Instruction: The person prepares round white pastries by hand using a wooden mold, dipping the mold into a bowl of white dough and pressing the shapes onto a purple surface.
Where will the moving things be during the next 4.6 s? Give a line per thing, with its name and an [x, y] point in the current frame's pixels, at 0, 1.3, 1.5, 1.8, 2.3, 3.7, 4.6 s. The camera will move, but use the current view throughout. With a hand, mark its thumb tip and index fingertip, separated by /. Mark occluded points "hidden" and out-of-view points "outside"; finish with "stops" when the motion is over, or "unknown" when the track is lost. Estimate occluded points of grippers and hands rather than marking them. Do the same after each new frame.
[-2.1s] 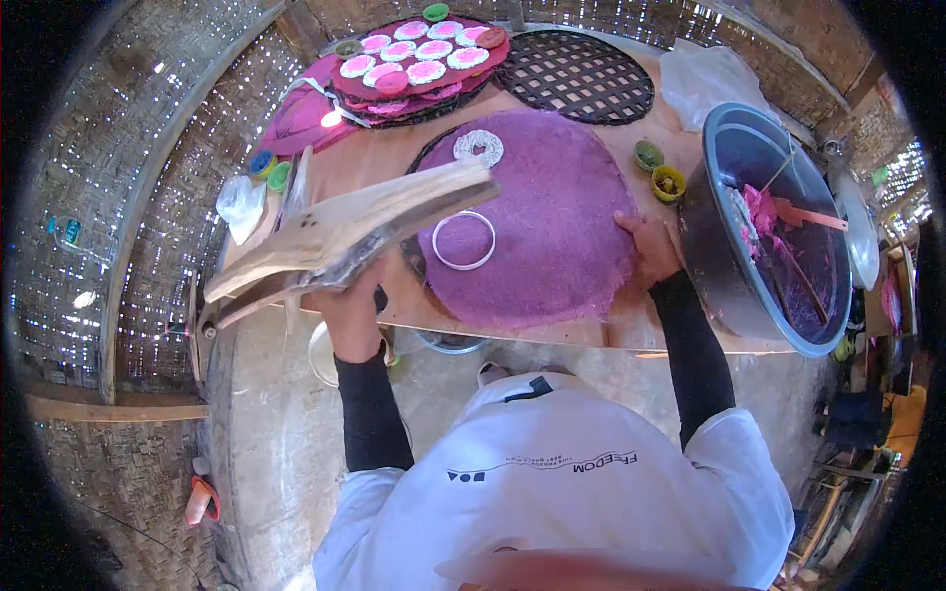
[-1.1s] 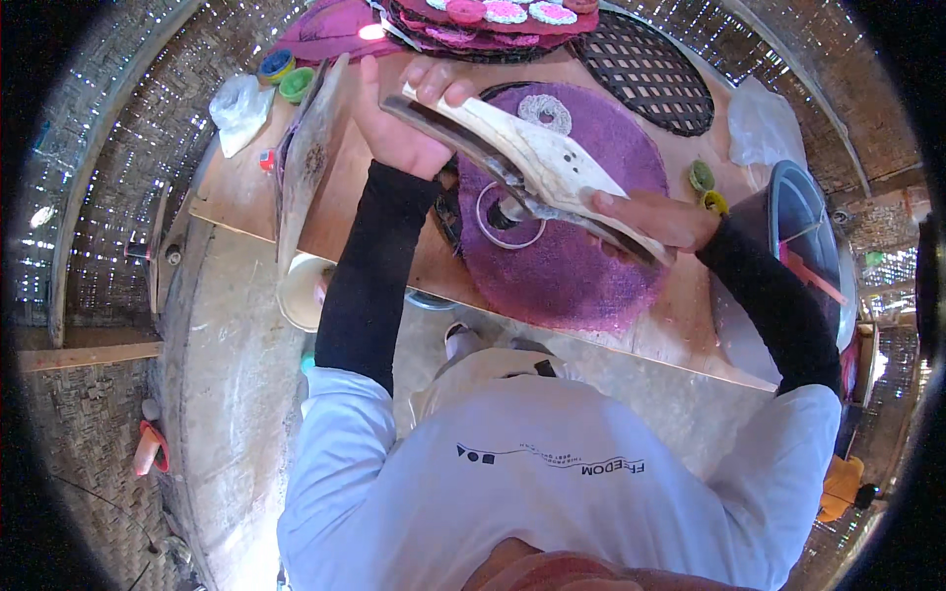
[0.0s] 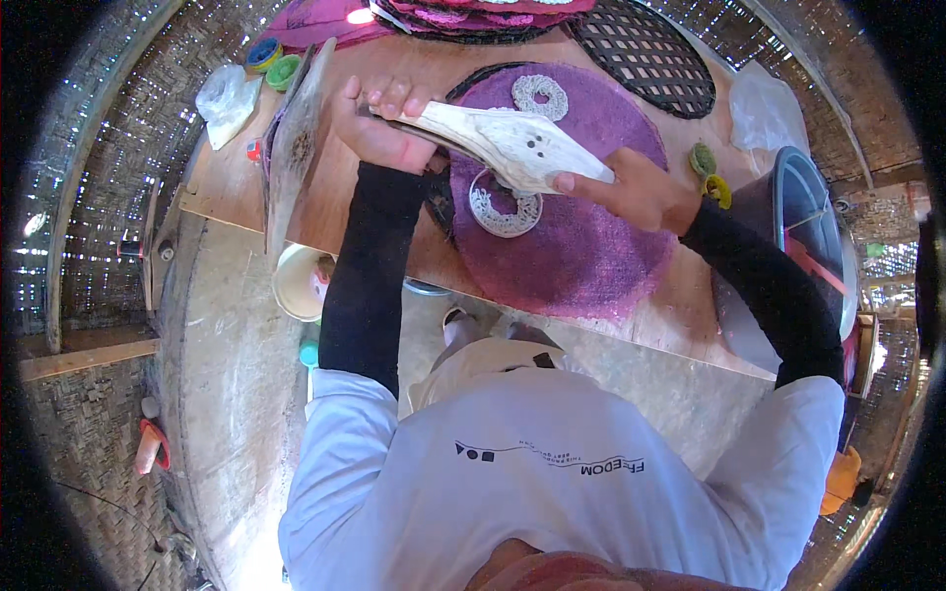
pale wooden press plunger: [517, 145] [578, 152] [655, 150] [834, 307] [863, 172] [734, 103] [772, 74]
dough press barrel with dark wooden handles: [503, 177] [497, 121] [572, 125] [642, 200] [813, 112] [697, 172] [759, 162]
dough-coated wooden spatula: hidden hidden hidden hidden hidden [771, 243] [836, 265]
left hand: [357, 81]/[367, 111] [567, 181]/[581, 116] [599, 168]/[640, 100] [625, 233]/[668, 193] [842, 145]/[835, 90] [693, 141]/[680, 126] [775, 134]/[774, 114]
right hand: [563, 184]/[612, 209] [704, 70]/[712, 48] [708, 18]/outside [889, 226]/[907, 184] [865, 220]/[845, 200] [777, 248]/[772, 246] [846, 297]/[842, 278]

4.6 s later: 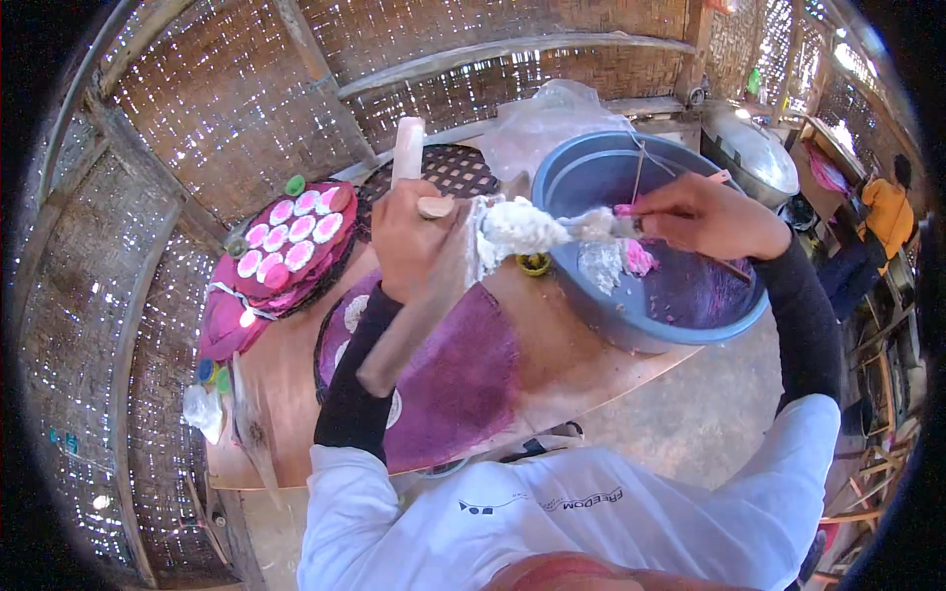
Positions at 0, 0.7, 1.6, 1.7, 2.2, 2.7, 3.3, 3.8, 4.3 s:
pale wooden press plunger: [412, 177] [302, 222] [332, 217] [335, 217] [334, 212] [403, 299] [493, 288] [353, 362] [382, 314]
dough press barrel with dark wooden handles: [470, 244] [356, 266] [388, 251] [389, 242] [384, 227] [270, 295] [292, 349] [354, 420] [356, 372]
dough-coated wooden spatula: [606, 225] [458, 233] [468, 245] [467, 264] [487, 304] [632, 251] [637, 286] [637, 286] hidden
left hand: [464, 207]/[443, 200] [364, 242]/[346, 243] [391, 221]/[366, 207] [383, 226]/[364, 216] [398, 221]/[368, 197] [298, 294]/[287, 257] [328, 352]/[305, 334] [388, 428]/[363, 406] [372, 407]/[358, 363]
right hand: [651, 228]/[637, 216] [559, 305]/[535, 268] [532, 298]/[525, 266] [524, 314]/[518, 281] [557, 337]/[549, 310] [634, 249]/[624, 230] [493, 276]/[458, 284] [368, 429]/[351, 317] [442, 378]/[435, 379]

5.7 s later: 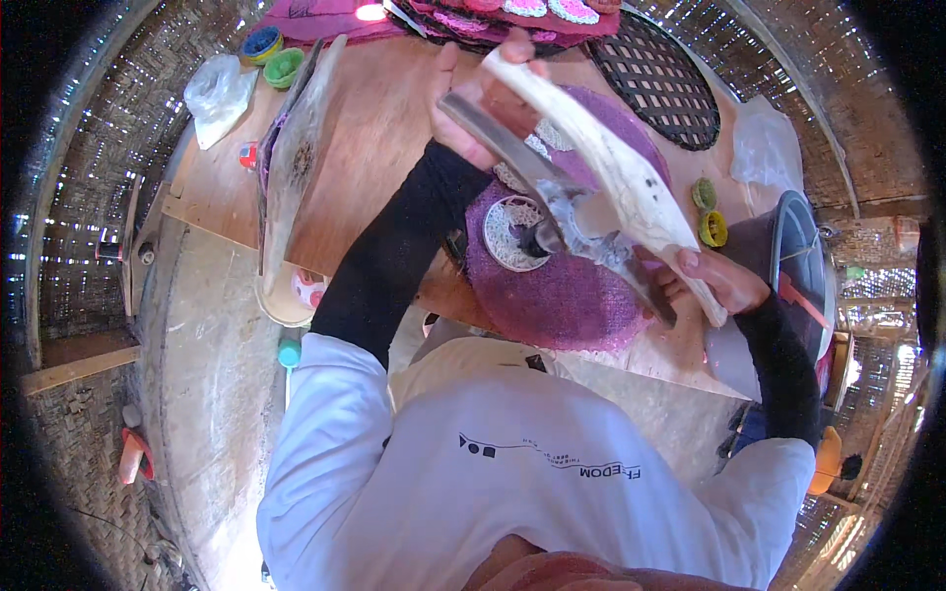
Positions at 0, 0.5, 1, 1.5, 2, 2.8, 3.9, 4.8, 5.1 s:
pale wooden press plunger: [628, 185] [684, 175] [501, 56] [499, 63] [523, 66] [669, 280] [602, 255] [613, 162] [564, 139]
dough press barrel with dark wooden handles: [562, 219] [586, 171] [459, 151] [461, 153] [481, 159] [610, 307] [565, 273] [555, 210] [523, 200]
thin white ring mold: [519, 233] [519, 233] [521, 235] [528, 236] [562, 299] [561, 303] [561, 303] [559, 296] [557, 296]
left hand: [436, 44]/[514, 41] [595, 215]/[612, 154] [504, 177]/[482, 132] [498, 189]/[484, 147] [517, 200]/[509, 160] [433, 86]/[566, 71] [420, 107]/[460, 112] [590, 233]/[598, 191] [561, 227]/[558, 183]
right hand: [682, 256]/[640, 261] [686, 270]/[639, 214] [511, 267]/[541, 195] [520, 270]/[541, 201] [556, 321]/[587, 249] [704, 336]/[645, 349] [640, 312]/[631, 321] [575, 326]/[585, 257] [556, 323]/[570, 247]

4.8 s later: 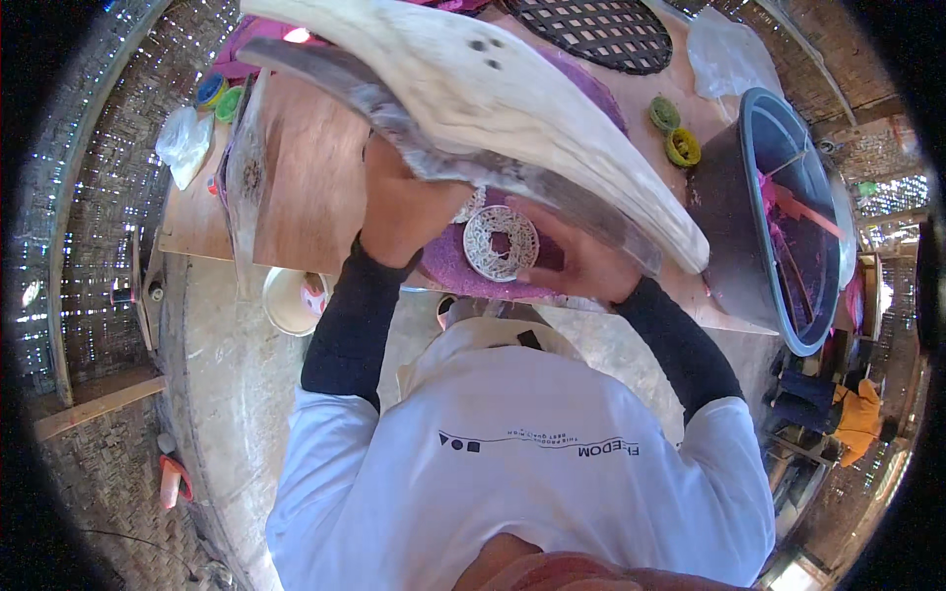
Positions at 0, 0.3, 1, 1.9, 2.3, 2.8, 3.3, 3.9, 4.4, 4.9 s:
pale wooden press plunger: [480, 89] [430, 86] [441, 91] [645, 176] [657, 159] [600, 165] [568, 160] [572, 166] [523, 176] [532, 135]
dough press barrel with dark wooden handles: [436, 152] [409, 154] [419, 158] [580, 175] [599, 150] [545, 147] [534, 194] [549, 205] [493, 204] [458, 141]
thin white ring mold: [501, 244] [499, 244] [505, 243] [514, 221] stops
round purple mat on woven tray: [525, 174] [525, 174] [525, 174] [525, 174] [495, 176] [524, 152] stops
left hand: [484, 165]/[474, 121] [457, 169]/[440, 128] [450, 183]/[446, 148] [425, 214]/[387, 193] [411, 239]/[384, 240] [380, 63]/[370, 50] [363, 51]/[402, 80] [396, 88]/[407, 114] [346, 100]/[360, 129] [543, 209]/[546, 140]
right hand: [531, 273]/[525, 200] [514, 275]/[504, 193] [509, 286]/[509, 198] [606, 308]/[574, 250] [618, 277]/[594, 224] [618, 275]/[604, 226] [621, 192]/[604, 233] [619, 203]/[627, 236] [570, 214]/[584, 222] [617, 187]/[586, 203]

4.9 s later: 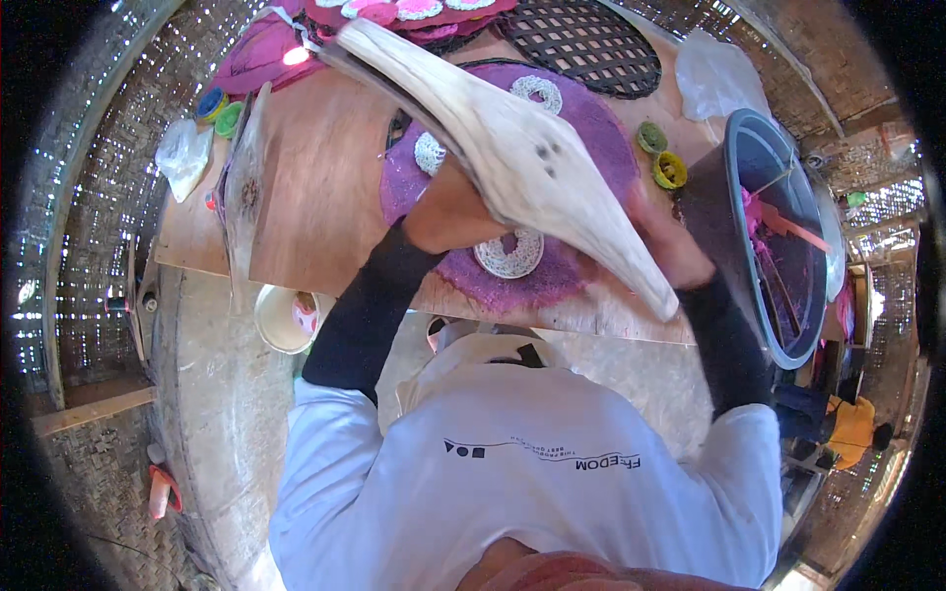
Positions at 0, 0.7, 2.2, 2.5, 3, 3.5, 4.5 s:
pale wooden press plunger: [529, 163] [333, 160] [844, 292] [837, 63] [802, 134] [780, 117] [751, 44]
dough press barrel with dark wooden handles: [458, 165] [332, 205] [596, 202] [767, 75] [768, 182] [755, 181] [749, 133]
thin white ring mold: [508, 245] [515, 241] hidden hidden [512, 173] stops
dough-coated wooden spatula: [767, 288] [767, 288] hidden hidden [760, 247] [738, 221] [839, 263]
left hand: [537, 235]/[543, 168] [383, 188]/[365, 170] [610, 244]/[632, 205] [824, 144]/[818, 113] [798, 150]/[790, 156] [777, 123]/[768, 140] [765, 108]/[754, 71]
right hand: [609, 214]/[578, 230] [522, 277]/[530, 187] unknown

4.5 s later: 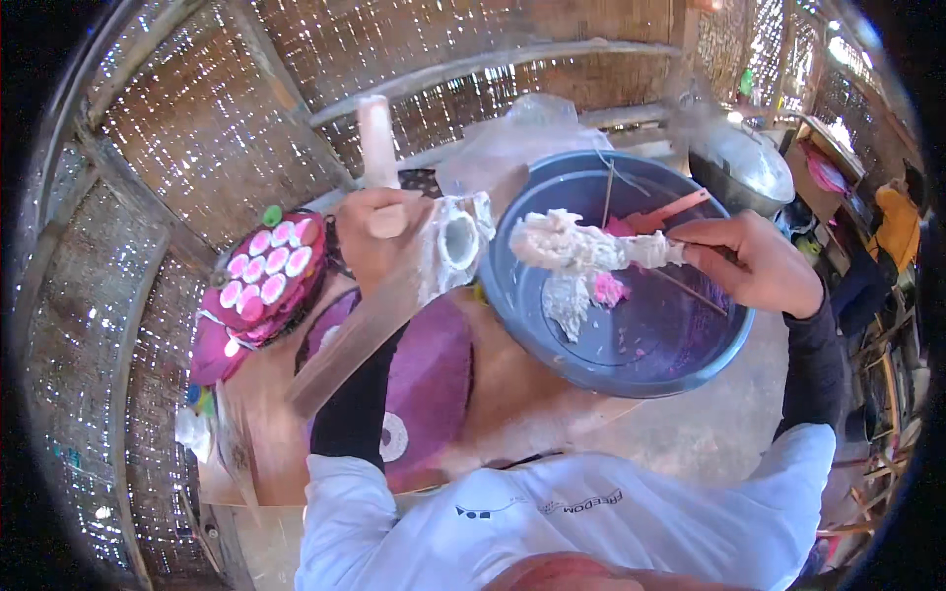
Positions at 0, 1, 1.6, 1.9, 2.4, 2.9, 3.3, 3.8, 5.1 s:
pale wooden press plunger: [381, 185] [331, 231] [358, 284] [345, 424] [431, 371] [364, 413] [374, 329] [358, 339] [342, 356]
dough press barrel with dark wooden handles: [448, 247] [390, 275] [236, 292] [211, 368] [311, 386] [370, 431] [354, 366] [346, 371] [335, 381]
dough-coated wooden spatula: [628, 250] [426, 307] [620, 296] [648, 323] stops
left hand: [442, 211]/[409, 196] [407, 253]/[382, 234] [275, 291]/[265, 260] [255, 376]/[246, 342] [328, 390]/[306, 364] [394, 459]/[387, 429] [348, 386]/[344, 329] [246, 312]/[258, 298] [261, 329]/[272, 318]
right hand: [695, 259]/[673, 243] [497, 357]/[491, 322] [632, 290]/[634, 282] [404, 375]/[334, 402] [418, 384]/[435, 324] [372, 461]/[362, 374] [406, 387]/[411, 387] [416, 341]/[442, 368] [385, 371]/[427, 387]

